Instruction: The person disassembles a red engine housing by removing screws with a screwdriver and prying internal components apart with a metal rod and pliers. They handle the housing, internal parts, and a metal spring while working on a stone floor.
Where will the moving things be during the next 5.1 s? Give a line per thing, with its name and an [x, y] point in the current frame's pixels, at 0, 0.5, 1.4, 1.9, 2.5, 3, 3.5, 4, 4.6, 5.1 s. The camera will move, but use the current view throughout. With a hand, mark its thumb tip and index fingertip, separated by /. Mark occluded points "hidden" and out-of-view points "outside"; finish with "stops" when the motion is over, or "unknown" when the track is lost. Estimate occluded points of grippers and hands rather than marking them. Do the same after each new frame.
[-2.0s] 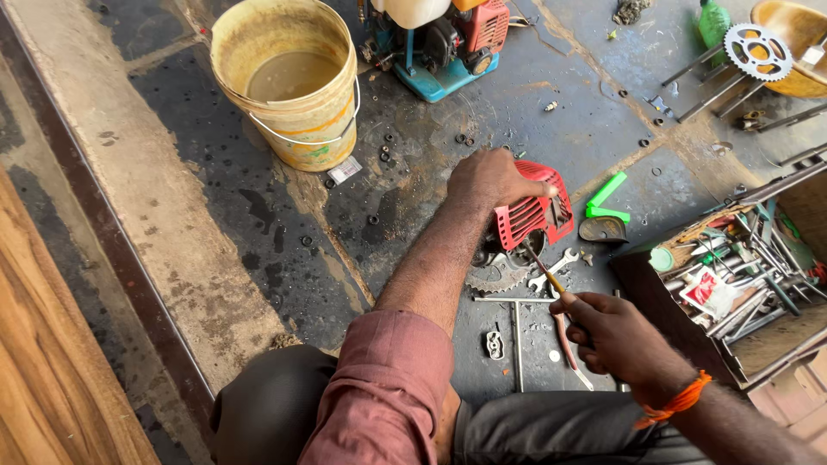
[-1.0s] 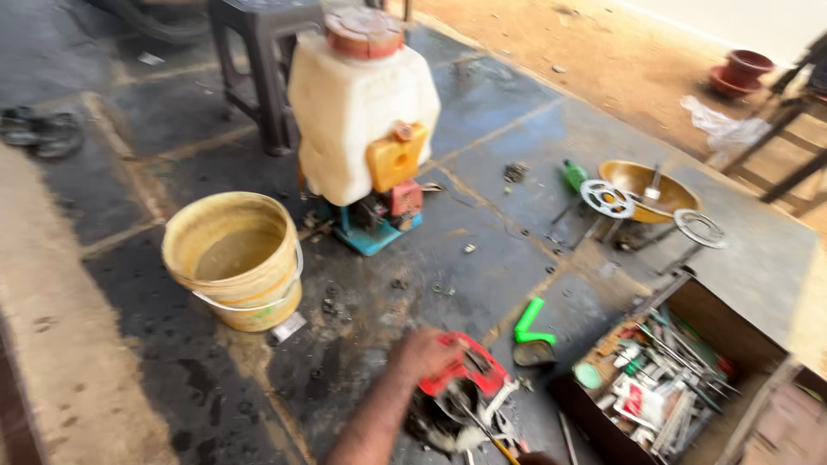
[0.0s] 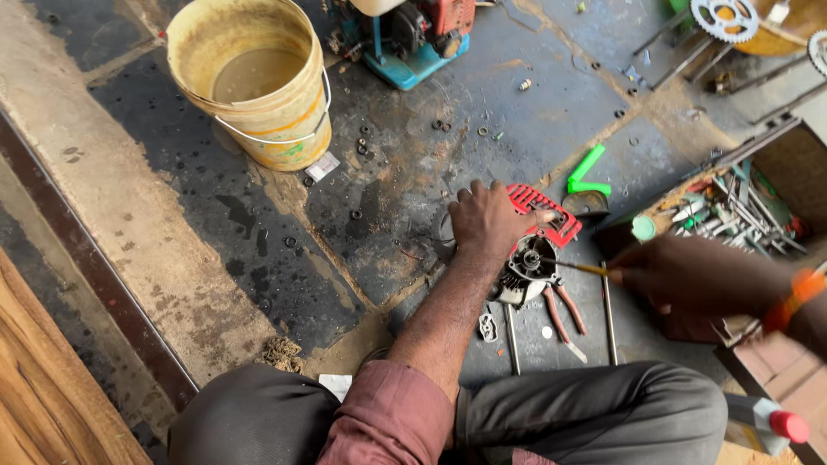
small engine with red slotted housing: [522, 240] [520, 244] [491, 221] [491, 225] [499, 224] [501, 224] [499, 223] [502, 231] [507, 226] [511, 231]
yellow and green screwdriver: [593, 270] [574, 269] [541, 261] [572, 289] [577, 279] [540, 245] [546, 221] [527, 248] [568, 235] [600, 263]
left hand: [552, 220]/[497, 193] [532, 215]/[478, 198] [481, 187]/[437, 192] [490, 190]/[444, 189] [500, 190]/[453, 169] [509, 191]/[464, 175] [503, 190]/[467, 175] [509, 197]/[470, 175] [503, 189]/[467, 167] [513, 182]/[467, 179]
right hand: [620, 282]/[600, 266] [580, 271]/[595, 276] [558, 297]/[552, 263] [592, 312]/[595, 295] [599, 306]/[590, 272] [565, 264]/[576, 255] [578, 184]/[589, 179] [579, 227]/[592, 219] [593, 240]/[598, 215] [618, 290]/[626, 284]

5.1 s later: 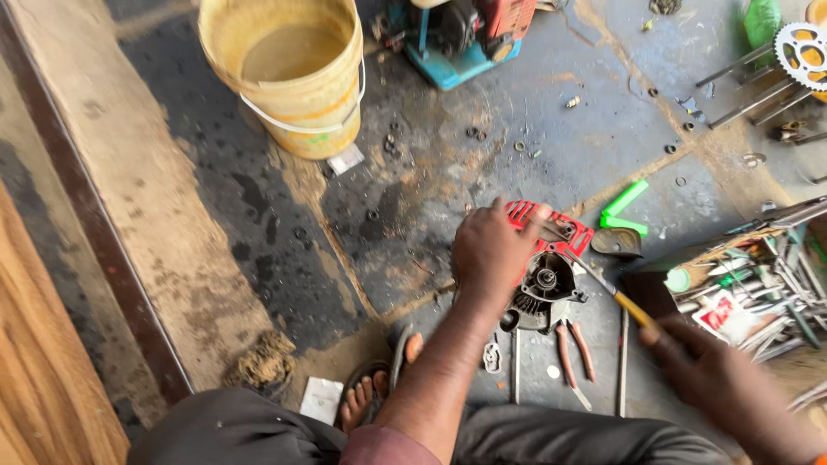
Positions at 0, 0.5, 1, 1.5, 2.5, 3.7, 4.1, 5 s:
small engine with red slotted housing: [536, 258] [518, 260] [514, 260] [518, 247] [529, 238] stops
yellow and green screwdriver: [629, 306] [588, 268] [572, 270] [616, 330] [611, 300] [596, 278] [592, 285] [569, 307]
left hand: [546, 208]/[495, 195] [518, 222]/[500, 225] [544, 229]/[499, 203] [554, 226]/[498, 187] [571, 225]/[515, 173] [558, 212]/[502, 175] [561, 207]/[506, 170] [565, 220]/[516, 176]
right hand: [645, 340]/[655, 333] [579, 301]/[568, 292] [557, 288]/[545, 279] [614, 373]/[617, 348] [627, 321]/[620, 302] [602, 286]/[607, 287] [607, 287]/[599, 315] [583, 322]/[583, 353]

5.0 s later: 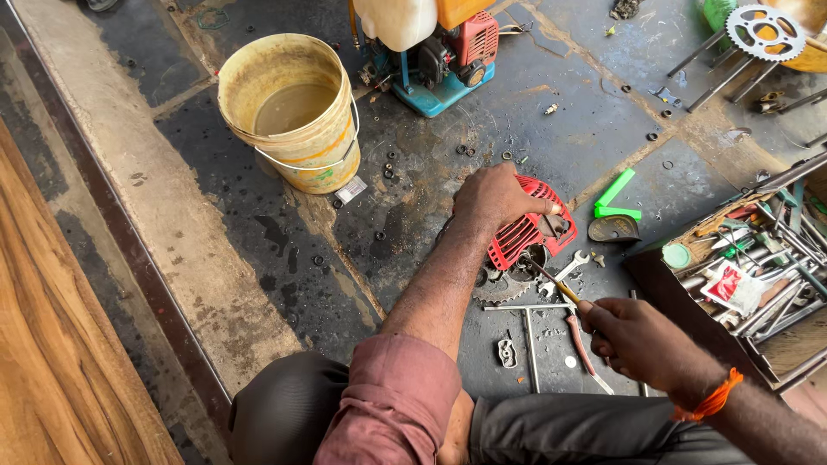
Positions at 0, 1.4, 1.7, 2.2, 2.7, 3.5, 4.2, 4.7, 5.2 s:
small engine with red slotted housing: [522, 235] [521, 244] [520, 241] [523, 242] [517, 237] [503, 232] [496, 232] [499, 237] [491, 227]
yellow and green screwdriver: [569, 293] [598, 311] [599, 300] [597, 293] [577, 267] [557, 236] [561, 269] [562, 278] [558, 258]
left hand: [553, 213]/[507, 181] [548, 220]/[504, 188] [549, 218]/[504, 185] [553, 217]/[505, 186] [542, 203]/[497, 183] [514, 188]/[483, 182] [506, 191]/[475, 189] [501, 192]/[471, 191] [488, 186]/[461, 191]
right hand: [583, 305]/[588, 336] [610, 334]/[611, 315] [623, 330]/[620, 305] [624, 329]/[617, 291] [610, 282]/[591, 261] [592, 248]/[588, 240] [581, 298]/[581, 276] [572, 288]/[556, 300] [565, 262]/[580, 295]

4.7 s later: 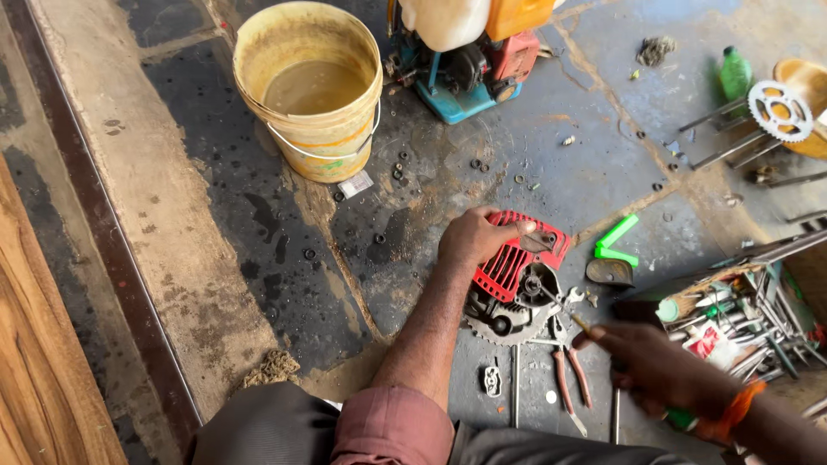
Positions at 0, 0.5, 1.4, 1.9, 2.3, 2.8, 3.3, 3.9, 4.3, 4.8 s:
small engine with red slotted housing: [517, 269] [512, 258] [520, 271] [527, 275] [526, 275] [523, 265] [525, 267] [534, 277] [534, 279] [541, 281]
yellow and green screwdriver: [583, 325] [577, 302] [606, 378] [612, 350] [614, 337] [574, 278] [572, 324] [605, 358] [612, 341] [618, 342]
left hand: [530, 225]/[493, 215] [519, 217]/[484, 214] [542, 232]/[513, 219] [565, 254]/[520, 202] [569, 260]/[523, 205] [566, 259]/[523, 208] [568, 249]/[525, 208] [578, 265]/[541, 212] stops
right hand: [594, 338]/[572, 346] [585, 308]/[593, 344] [618, 402]/[614, 403] [623, 378]/[619, 357] [622, 352]/[620, 339] [590, 287]/[623, 294] [593, 368]/[583, 335] [619, 383]/[616, 358] [630, 367]/[621, 344] [648, 371]/[639, 346]

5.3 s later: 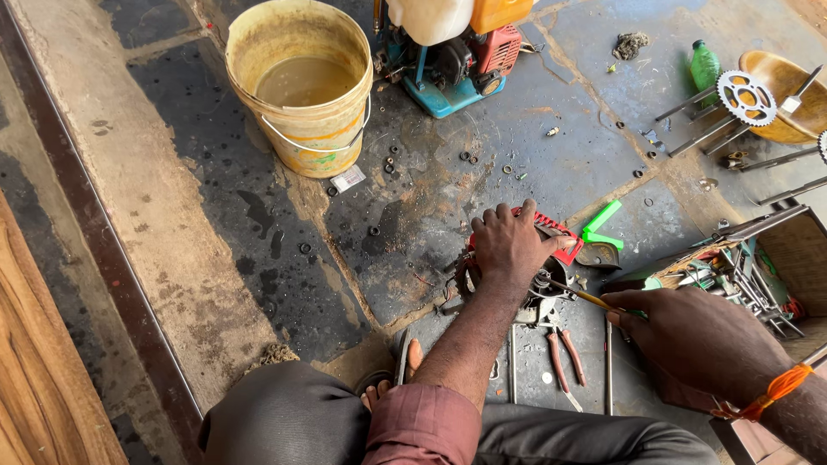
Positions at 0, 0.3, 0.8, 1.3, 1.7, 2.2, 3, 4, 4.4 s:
yellow and green screwdriver: [593, 300] [590, 294] [578, 278] [565, 263] [556, 276] [576, 277] [620, 292] [607, 288] [576, 280]
left hand: [571, 243]/[523, 200] [569, 241]/[521, 200] [523, 239]/[517, 199] [560, 242]/[514, 202] [562, 240]/[513, 202] [561, 240]/[510, 205] [568, 243]/[520, 207] stops
right hand: [619, 317]/[610, 303] [603, 302]/[600, 294] [579, 261]/[586, 267] [575, 279]/[584, 267] [587, 311]/[605, 308] [622, 294]/[630, 278] [648, 310]/[667, 306] [644, 322]/[649, 297] [604, 287]/[618, 287]

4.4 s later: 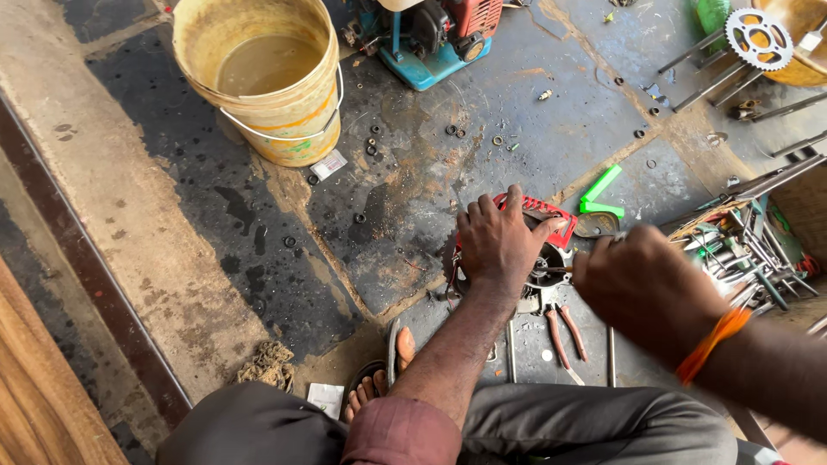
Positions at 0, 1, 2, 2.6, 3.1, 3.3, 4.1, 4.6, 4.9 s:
yellow and green screwdriver: [569, 270] [613, 265] [613, 268] [637, 331] [621, 377] [625, 381] [572, 334] [588, 361] [588, 361]
small dark ring seal: hidden hidden hidden hidden [546, 277] [544, 273] [529, 264] [565, 304] [582, 323]
left hand: [563, 225]/[508, 188] [557, 223]/[509, 186] [563, 223]/[511, 187] [556, 228]/[510, 189] [539, 286]/[547, 267] [537, 279]/[536, 268] [525, 258]/[523, 264] [556, 296]/[551, 304] [573, 312]/[567, 322]
right hand: [600, 277]/[615, 276] [627, 290]/[642, 270] [649, 278]/[660, 265] [606, 332]/[625, 350] [570, 375]/[573, 395] [569, 376]/[571, 386] [535, 347]/[536, 343] [590, 340]/[592, 329] [575, 343]/[585, 296]

